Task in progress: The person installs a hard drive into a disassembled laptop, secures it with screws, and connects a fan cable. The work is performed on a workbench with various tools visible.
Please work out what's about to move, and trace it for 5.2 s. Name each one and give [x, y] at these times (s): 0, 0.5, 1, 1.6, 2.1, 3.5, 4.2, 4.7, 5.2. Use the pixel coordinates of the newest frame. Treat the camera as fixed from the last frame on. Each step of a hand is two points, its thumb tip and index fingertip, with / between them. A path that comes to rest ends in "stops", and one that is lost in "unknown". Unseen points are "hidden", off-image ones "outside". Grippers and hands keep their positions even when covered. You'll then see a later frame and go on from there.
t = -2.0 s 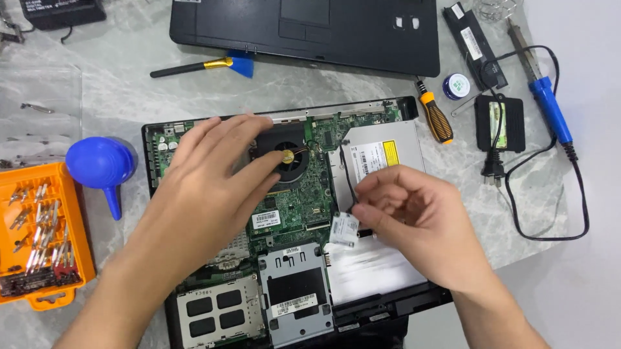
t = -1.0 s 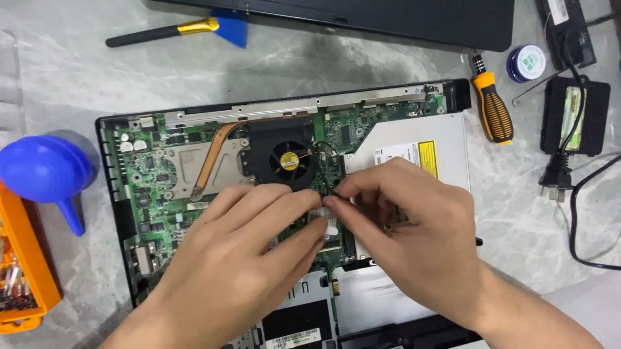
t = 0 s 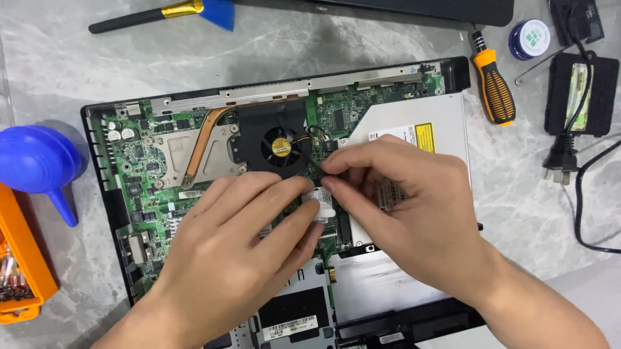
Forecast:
left hand: [320, 219]/[311, 209] [318, 217]/[312, 209] [316, 215]/[310, 211] [317, 214]/[309, 210] [318, 215]/[311, 209] [312, 213]/[306, 202] [301, 217]/[311, 209] [297, 219]/[296, 230] [294, 229]/[303, 220]
right hand: [328, 184]/[325, 170] [331, 184]/[326, 173] [334, 176]/[327, 169] [339, 169]/[333, 165] [350, 161]/[345, 158] [326, 207]/[312, 196] [336, 194]/[333, 197] [343, 202]/[332, 202] [331, 176]/[337, 184]

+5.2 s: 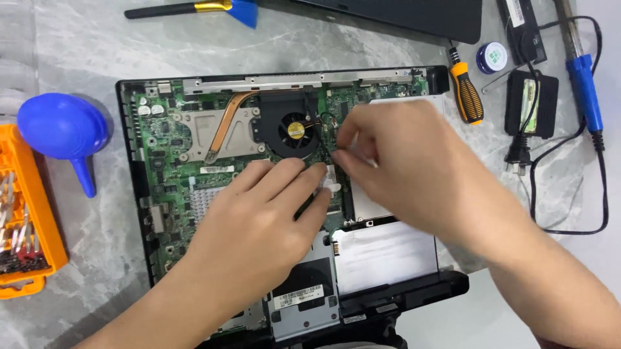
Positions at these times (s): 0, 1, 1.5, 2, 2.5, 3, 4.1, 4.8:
left hand: [310, 199]/[318, 191] [309, 200]/[315, 194] [307, 198]/[316, 193] [310, 201]/[317, 193] [314, 195]/[318, 193] [324, 190]/[324, 185] [333, 191]/[331, 186] [328, 193]/[320, 191]
right hand: [342, 154]/[345, 162] [343, 159]/[347, 177] [338, 158]/[343, 167] [335, 170]/[347, 167] [338, 175]/[348, 168] [337, 168]/[344, 160] [357, 152]/[351, 140] [332, 160]/[327, 130]

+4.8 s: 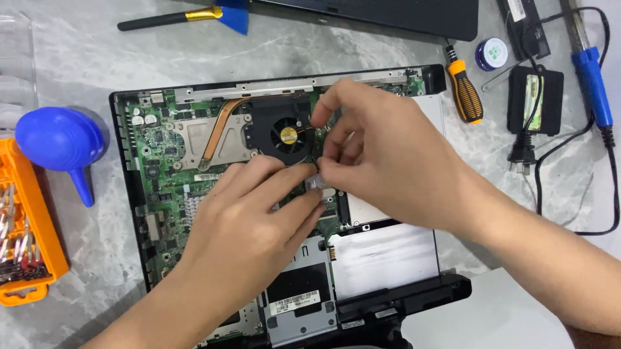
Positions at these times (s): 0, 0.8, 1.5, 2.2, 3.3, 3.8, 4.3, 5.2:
left hand: [321, 198]/[312, 195] [321, 196]/[307, 199] [320, 189]/[309, 196] [320, 183]/[309, 192] [321, 189]/[316, 186] [322, 190]/[310, 188] [320, 189]/[311, 190] [313, 200]/[329, 183]
right hand: [324, 164]/[318, 135] [334, 180]/[319, 190] [331, 184]/[320, 179] [328, 178]/[324, 173] [327, 180]/[322, 169] [333, 187]/[320, 167] [333, 189]/[319, 171] [334, 185]/[357, 186]

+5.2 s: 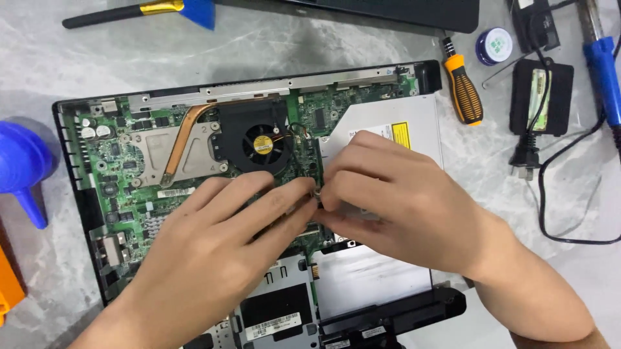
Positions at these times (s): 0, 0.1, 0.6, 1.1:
left hand: [290, 225]/[309, 205] [291, 223]/[310, 206] [304, 222]/[304, 224] [310, 204]/[305, 233]
right hand: [313, 209]/[338, 211] [314, 211]/[339, 213] [316, 217]/[341, 223] [316, 219]/[353, 229]

